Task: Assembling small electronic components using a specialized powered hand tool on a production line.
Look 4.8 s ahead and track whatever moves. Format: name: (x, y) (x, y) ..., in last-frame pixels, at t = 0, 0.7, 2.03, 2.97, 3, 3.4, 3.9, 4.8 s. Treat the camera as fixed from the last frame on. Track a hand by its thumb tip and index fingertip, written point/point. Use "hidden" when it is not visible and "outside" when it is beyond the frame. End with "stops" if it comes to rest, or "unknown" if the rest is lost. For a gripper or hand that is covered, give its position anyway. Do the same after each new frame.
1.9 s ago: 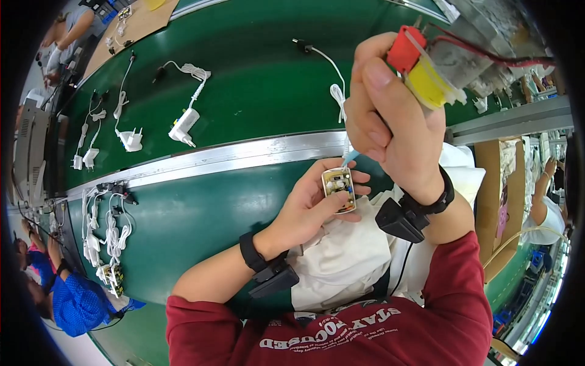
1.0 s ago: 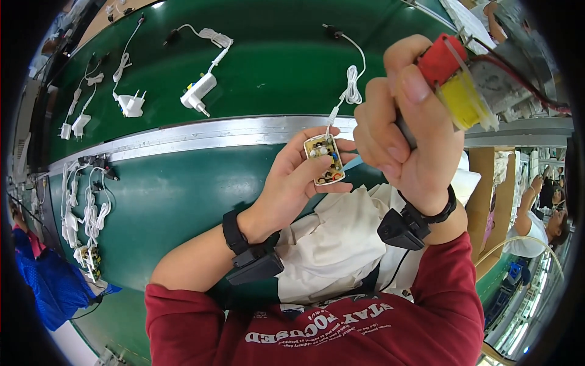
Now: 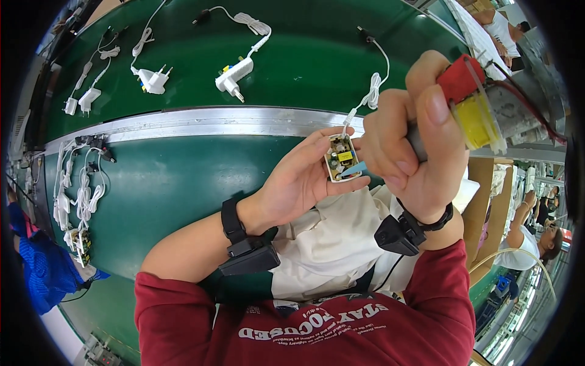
powered glue dispenser with red switch and blue nozzle: (473, 122) (476, 112) (436, 63) outside outside (162, 55) (132, 7) (138, 2)
white power adapter with cord: (342, 157) hidden (318, 60) (318, 60) (318, 60) (318, 60) (318, 60) hidden
white power adapter with cord: (234, 77) (234, 77) (291, 185) (245, 157) (243, 157) (236, 161) (232, 151) (261, 43)
left hand: (325, 135)/(354, 131) (320, 79)/(323, 60) (301, 195)/(317, 155) (244, 154)/(266, 126) (241, 152)/(264, 126) (225, 149)/(261, 126) (224, 147)/(253, 117) (196, 62)/(178, 48)
right hand: (442, 84)/(410, 98) (437, 73)/(391, 55) (357, 0)/(340, 41) outside/(197, 29) outside/(197, 30) outside/(179, 52) outside/(161, 14) (95, 26)/(130, 45)

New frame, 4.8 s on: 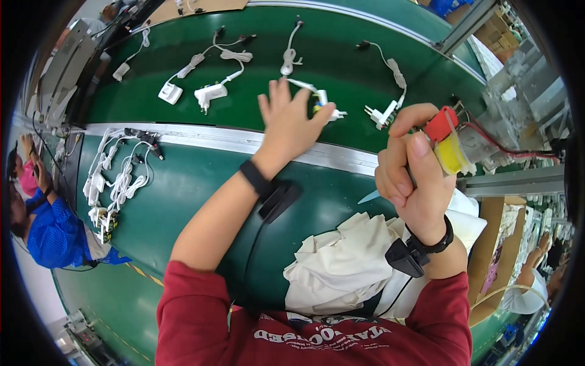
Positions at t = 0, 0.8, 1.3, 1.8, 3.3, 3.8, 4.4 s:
powered glue dispenser with red switch and blue nozzle: (450, 154) (440, 131) (408, 134) (372, 131) (255, 133) (263, 130) (280, 126)
white power adapter with cord: (327, 108) (307, 156) (320, 202) (307, 204) (269, 172) (265, 168) (279, 110)
left hand: (323, 109)/(307, 90) (310, 151)/(317, 141) (325, 212)/(336, 182) (312, 215)/(329, 186) (264, 162)/(291, 154) (264, 159)/(288, 149) (253, 95)/(249, 77)
right hand: (418, 129)/(397, 130) (399, 101)/(384, 103) (375, 99)/(359, 106) (351, 100)/(338, 114) (235, 116)/(264, 121) (245, 112)/(266, 110) (246, 111)/(265, 110)

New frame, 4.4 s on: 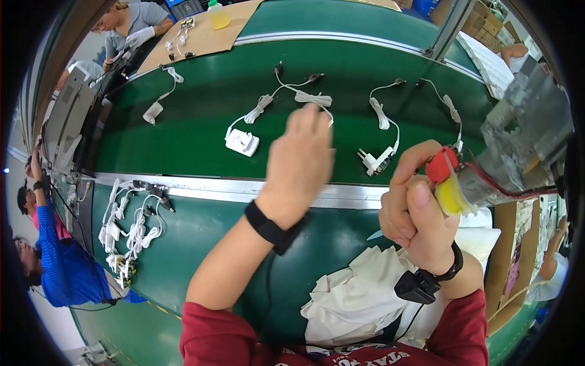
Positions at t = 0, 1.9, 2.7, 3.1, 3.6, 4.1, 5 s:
powered glue dispenser with red switch and blue nozzle: (450, 196) (394, 170) (397, 169) (365, 171) (423, 164) (412, 159) (419, 147)
white power adapter with cord: hidden (305, 220) (306, 218) (306, 216) (359, 144) (349, 158) hidden
white power adapter with cord: (242, 142) (242, 142) (242, 142) (242, 142) (242, 142) (276, 166) (344, 213)
left hand: (331, 143)/(327, 123) (322, 226)/(335, 199) (320, 219)/(335, 195) (321, 216)/(339, 195) (380, 154)/(382, 132) (333, 152)/(321, 135) (347, 217)/(346, 193)
right hand: (425, 184)/(406, 174) (366, 129)/(345, 152) (374, 122)/(352, 149) (349, 146)/(337, 164) (400, 139)/(371, 143) (388, 143)/(373, 147) (395, 130)/(380, 134)

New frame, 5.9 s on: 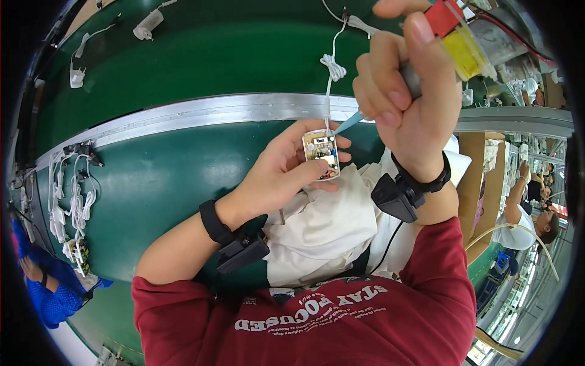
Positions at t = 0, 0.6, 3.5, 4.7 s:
powered glue dispenser with red switch and blue nozzle: (462, 54) (461, 63) (373, 54) (406, 56)
white power adapter with cord: (321, 155) (298, 138) (282, 40) (282, 40)
left hand: (324, 163)/(335, 126) (305, 136)/(319, 109) unknown
right hand: (422, 11)/(387, 22) outside/(353, 15) (298, 37)/(298, 48) (359, 26)/(333, 30)

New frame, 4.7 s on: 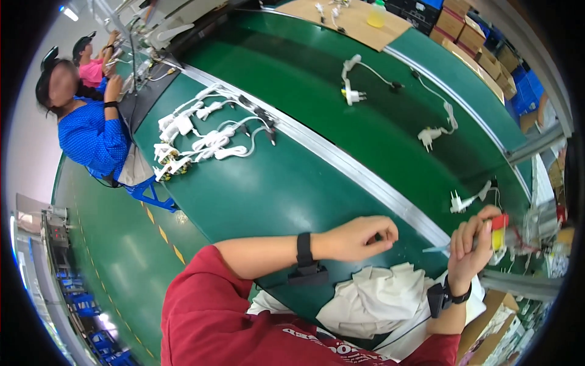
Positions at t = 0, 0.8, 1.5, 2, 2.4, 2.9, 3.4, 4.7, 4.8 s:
powered glue dispenser with red switch and blue nozzle: (497, 238) (484, 227) (488, 214) (488, 215) (487, 219) (481, 220) (479, 219) (473, 221) (474, 221)
white power adapter with cord: (430, 136) (419, 187) (404, 233) (406, 232) (403, 223) (405, 221) (408, 218) (443, 179) (443, 179)
left hand: (388, 244)/(389, 238) (429, 136)/(422, 124) (405, 242)/(415, 228) (406, 244)/(418, 230) (403, 233)/(413, 220) unknown
right hand: (491, 218)/(482, 211) (477, 211)/(466, 204) (483, 193)/(471, 192) (481, 196)/(470, 201) (484, 200)/(471, 201) (477, 204)/(466, 208) (478, 207)/(464, 204) (466, 201)/(455, 194) (465, 200)/(454, 193)

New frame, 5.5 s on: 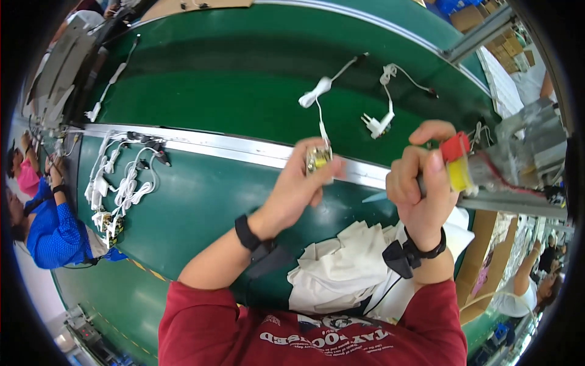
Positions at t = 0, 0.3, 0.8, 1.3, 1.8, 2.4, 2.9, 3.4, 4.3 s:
powered glue dispenser with red switch and blue nozzle: (458, 175) (453, 169) (447, 175) (434, 197) (436, 192) (429, 198) (437, 195) (441, 182) (450, 176)
white power adapter with cord: (319, 162) (343, 213) (345, 216) (333, 201) (337, 199) (338, 201) (328, 161) (318, 120) (318, 120)
white power adapter with cord: (93, 113) (93, 113) (93, 113) (93, 113) (93, 113) (93, 113) (93, 113) (116, 111) (231, 115)
left hand: (333, 165)/(322, 145) (352, 217)/(359, 193) (352, 222)/(362, 197) (337, 201)/(346, 181) (336, 195)/(351, 178) (335, 192)/(357, 177) (340, 123)/(340, 94) (133, 91)/(128, 84) (254, 90)/(262, 92)
right hand: (432, 150)/(416, 138) (435, 141)/(412, 138) (436, 150)/(416, 155) (421, 183)/(407, 179) (425, 178)/(407, 173) (420, 192)/(399, 169) (431, 184)/(401, 155) (430, 162)/(415, 153) (429, 159)/(413, 154)

